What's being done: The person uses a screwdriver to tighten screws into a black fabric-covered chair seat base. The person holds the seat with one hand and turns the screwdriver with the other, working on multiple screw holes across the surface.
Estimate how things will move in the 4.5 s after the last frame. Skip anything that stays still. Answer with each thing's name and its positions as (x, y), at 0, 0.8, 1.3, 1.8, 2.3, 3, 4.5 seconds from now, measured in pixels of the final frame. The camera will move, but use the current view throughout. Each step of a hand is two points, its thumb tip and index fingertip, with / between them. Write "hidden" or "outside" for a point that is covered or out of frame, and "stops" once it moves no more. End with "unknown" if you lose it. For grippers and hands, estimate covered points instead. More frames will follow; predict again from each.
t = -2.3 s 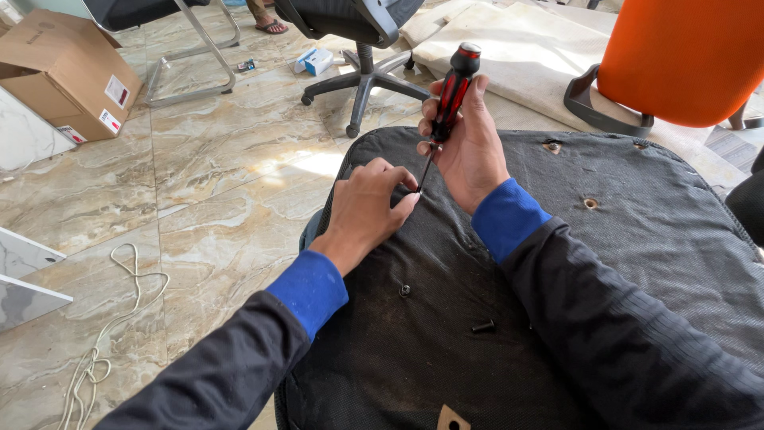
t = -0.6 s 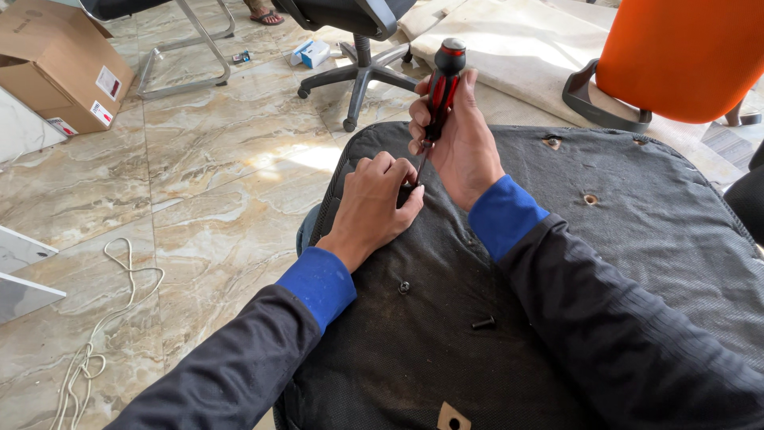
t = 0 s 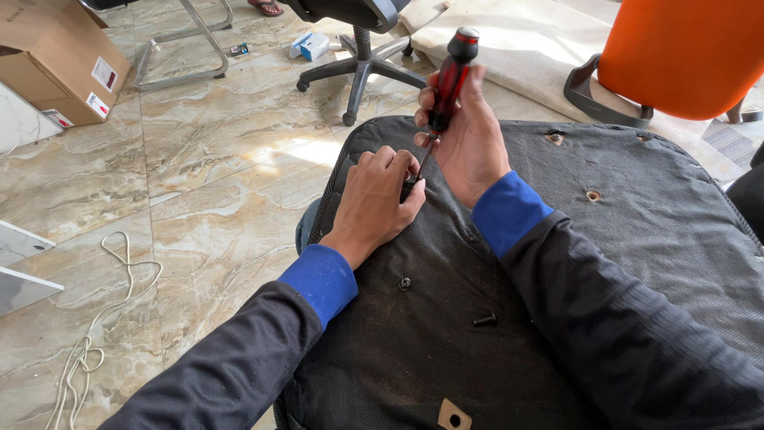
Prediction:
left hand: (422, 185)/(412, 172) (445, 191)/(407, 148) (444, 190)/(411, 152) (442, 190)/(412, 152) unknown
right hand: (485, 68)/(438, 86) (497, 66)/(445, 87) (500, 62)/(440, 85) (494, 72)/(457, 77) (492, 68)/(442, 85) (481, 78)/(447, 83) (493, 68)/(451, 85)

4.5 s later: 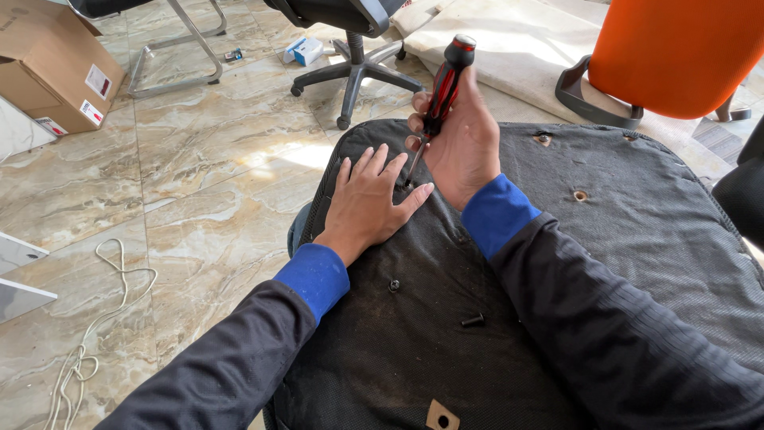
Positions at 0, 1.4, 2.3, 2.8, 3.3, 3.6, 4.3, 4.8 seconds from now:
red and black screwdriver: (437, 110) (477, 106) (462, 137) stops
left hand: (430, 191)/(401, 155) (410, 185)/(395, 165) (407, 185)/(396, 184) (412, 185)/(404, 182) stops
right hand: (479, 71)/(439, 88) (506, 63)/(477, 75) (440, 136)/(456, 149) stops

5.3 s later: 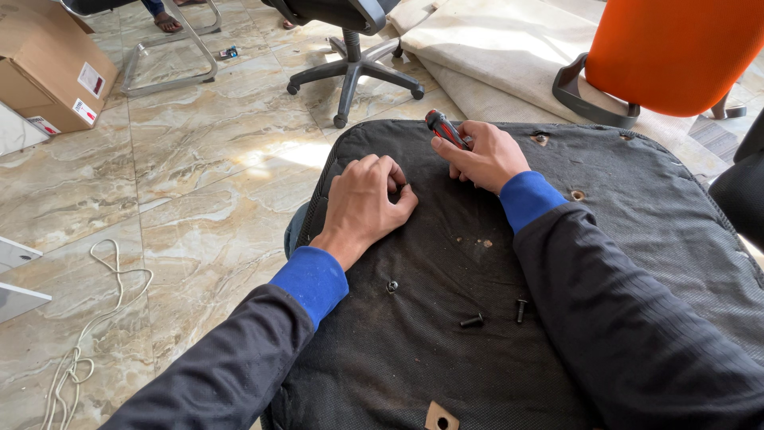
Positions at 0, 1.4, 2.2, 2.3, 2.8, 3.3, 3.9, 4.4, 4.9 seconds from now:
black screw: hidden (402, 178) (414, 186) (415, 187) (441, 216) (438, 220) (434, 225) (443, 240) hidden
left hand: (409, 190)/(394, 187) (405, 178)/(400, 167) (418, 191)/(419, 179) (419, 196)/(423, 175) (440, 227)/(438, 211) (451, 247)/(444, 215) (432, 236)/(443, 210) (448, 251)/(454, 226) (441, 225)/(427, 220)

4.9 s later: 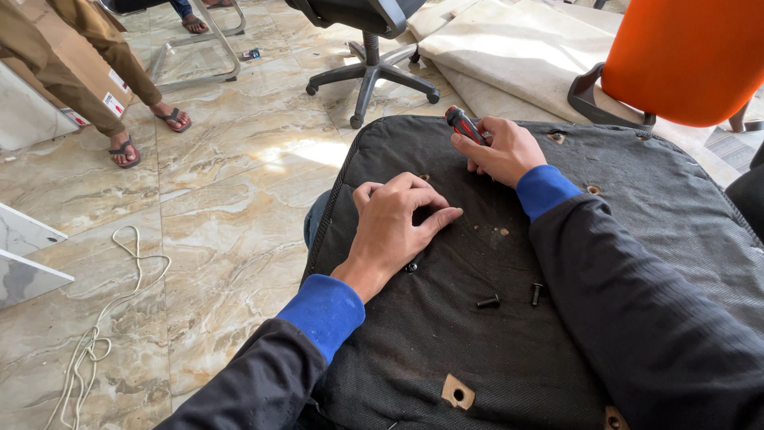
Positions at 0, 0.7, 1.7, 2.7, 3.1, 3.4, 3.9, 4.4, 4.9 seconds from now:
red and black screwdriver: (475, 137) (477, 135) (394, 138) (381, 202) (381, 202) (380, 195) (373, 183) (385, 182) (390, 183)
black screw with shiny head: (411, 266) hidden (396, 264) hidden hidden hidden (394, 262) (398, 265) (399, 266)
left hand: (459, 217)/(445, 212) (458, 214)/(447, 205) (419, 269)/(408, 260) (409, 274)/(398, 254) (412, 272)/(395, 262) stops
right hand: (453, 140)/(470, 147) (456, 134)/(467, 144) (422, 83)/(369, 99) (399, 146)/(376, 211) (401, 148)/(379, 213) (396, 145)/(362, 191) (393, 134)/(364, 195) (411, 150)/(370, 168) (417, 145)/(368, 182)

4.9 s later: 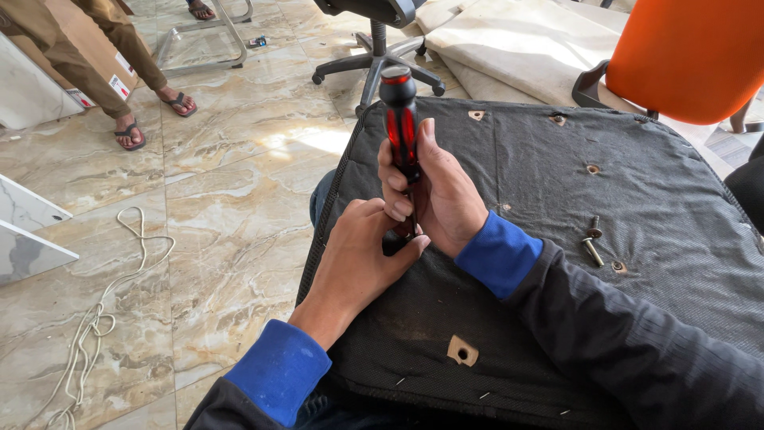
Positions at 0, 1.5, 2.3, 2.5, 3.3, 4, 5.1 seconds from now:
red and black screwdriver: (406, 155) (425, 154) (418, 149) (412, 155) (411, 157) (418, 154) (414, 149)
right hand: (434, 117)/(384, 154) (452, 109)/(409, 161) (447, 122)/(399, 160) (441, 126)/(395, 153) (435, 130)/(385, 150) (448, 126)/(392, 142) (436, 130)/(401, 148)

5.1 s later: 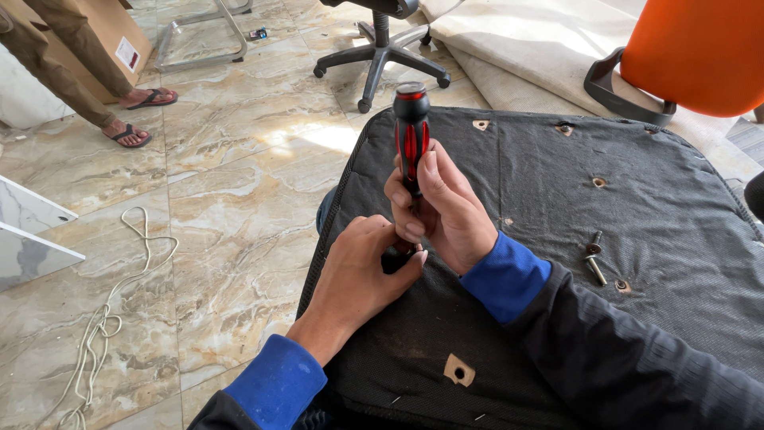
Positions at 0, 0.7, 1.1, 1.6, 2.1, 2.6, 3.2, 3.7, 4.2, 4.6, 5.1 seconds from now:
right hand: (436, 154)/(399, 169) (437, 152)/(395, 174) (437, 155)/(399, 172) (445, 143)/(398, 176) (450, 140)/(394, 170) (443, 144)/(398, 168) (442, 143)/(395, 164) (449, 139)/(398, 157) (448, 139)/(392, 160) (437, 141)/(385, 157) (433, 147)/(391, 171)

